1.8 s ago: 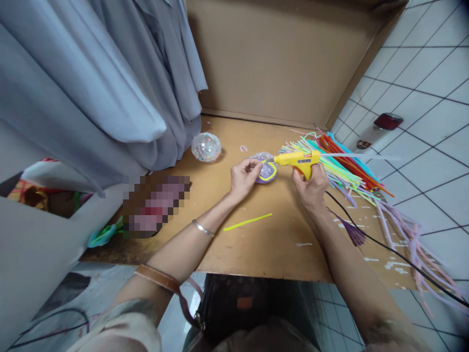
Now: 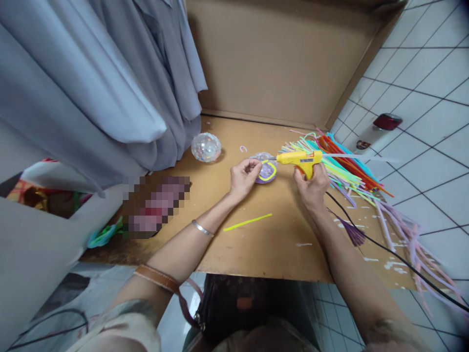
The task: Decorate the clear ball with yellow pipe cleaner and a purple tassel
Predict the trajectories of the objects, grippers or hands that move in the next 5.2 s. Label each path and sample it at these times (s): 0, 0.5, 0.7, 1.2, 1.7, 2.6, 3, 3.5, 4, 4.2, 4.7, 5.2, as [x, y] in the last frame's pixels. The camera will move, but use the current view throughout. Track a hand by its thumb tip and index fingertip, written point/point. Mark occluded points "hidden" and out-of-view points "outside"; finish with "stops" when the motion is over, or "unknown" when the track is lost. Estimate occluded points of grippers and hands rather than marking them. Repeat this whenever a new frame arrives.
yellow hot glue gun: [302, 160] [300, 161] [299, 161] [299, 161] [312, 162] [313, 178] stops
yellow pipe cleaner loop: [267, 171] [268, 171] [267, 171] [267, 172] [268, 172] [269, 173] [273, 180] stops
left hand: [266, 164]/[261, 168] [264, 164]/[260, 167] [263, 164]/[261, 167] [265, 164]/[261, 168] [264, 164]/[261, 167] [268, 167]/[264, 170] [272, 175]/[271, 176] [271, 178]/[270, 176] [270, 177]/[270, 177] [272, 178]/[271, 178] [276, 178]/[272, 180] [276, 179]/[272, 180]
right hand: [297, 169]/[303, 170] [297, 170]/[302, 170] [295, 171]/[300, 169] [296, 170]/[301, 170] [305, 169]/[311, 170] [274, 179]/[276, 174] [282, 176]/[277, 175] [281, 177]/[277, 177] stops

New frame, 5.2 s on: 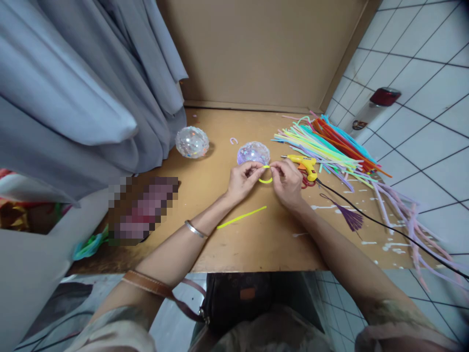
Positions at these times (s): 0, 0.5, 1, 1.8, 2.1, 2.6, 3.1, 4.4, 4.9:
left hand: [268, 169]/[264, 171] [265, 169]/[263, 172] [265, 169]/[262, 172] [266, 169]/[263, 172] [267, 169]/[263, 172] [267, 169]/[262, 173] [262, 168]/[260, 174] [265, 171]/[255, 177] [263, 172]/[263, 174]

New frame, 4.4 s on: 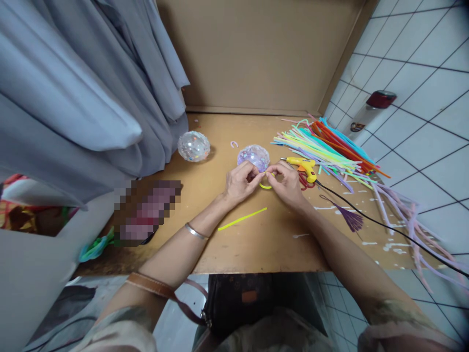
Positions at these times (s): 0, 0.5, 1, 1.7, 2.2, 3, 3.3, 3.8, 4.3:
left hand: [265, 174]/[256, 179] [263, 174]/[263, 176] [259, 172]/[257, 177] [262, 174]/[262, 178] [265, 173]/[263, 177] [264, 171]/[261, 175] [265, 172]/[262, 177] [267, 173]/[269, 174] [269, 173]/[266, 175]
right hand: [267, 174]/[266, 177] [266, 173]/[264, 177] [267, 174]/[257, 174] [270, 171]/[262, 175] [276, 164]/[269, 174] [269, 169]/[265, 169] [267, 171]/[265, 174] [270, 169]/[271, 174] [270, 170]/[270, 176]

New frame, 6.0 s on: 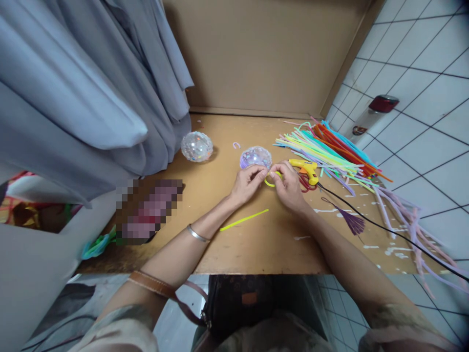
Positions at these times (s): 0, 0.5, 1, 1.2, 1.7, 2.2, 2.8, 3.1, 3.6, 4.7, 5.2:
yellow pipe cleaner loop: [273, 179] [272, 180] [272, 179] [272, 179] [263, 166] [266, 169] [267, 169] [268, 171] [270, 176] [252, 155] [249, 156]
left hand: [271, 171]/[268, 178] [271, 170]/[264, 179] [266, 168]/[260, 182] [267, 168]/[258, 184] [259, 160]/[255, 171] [260, 161]/[256, 174] [263, 163]/[257, 176] [265, 165]/[260, 176] [267, 167]/[261, 178] [243, 152]/[243, 163] [240, 153]/[240, 161]
right hand: [270, 172]/[271, 177] [270, 172]/[271, 176] [274, 168]/[273, 177] [274, 170]/[273, 178] [276, 166]/[276, 164] [275, 168]/[281, 168] [264, 177]/[266, 159] [260, 180]/[262, 163] [263, 177]/[263, 170] [268, 173]/[276, 153] [264, 176]/[270, 157]

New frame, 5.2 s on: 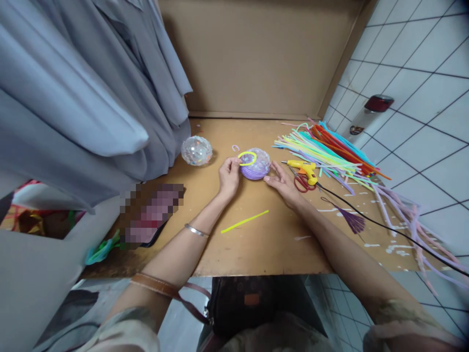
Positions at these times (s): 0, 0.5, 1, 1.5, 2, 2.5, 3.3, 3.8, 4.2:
yellow pipe cleaner loop: [248, 158] [252, 165] [255, 165] [259, 167] [263, 166] [266, 173] stops
clear faceted ball with purple trim: [255, 163] [265, 166] [265, 168] [265, 172] [266, 169] [266, 168] stops
left hand: [239, 156]/[240, 164] [248, 162]/[244, 170] [246, 162]/[246, 170] [248, 163]/[249, 172] [254, 164]/[255, 169] [259, 168]/[257, 171] [258, 167]/[253, 171] stops

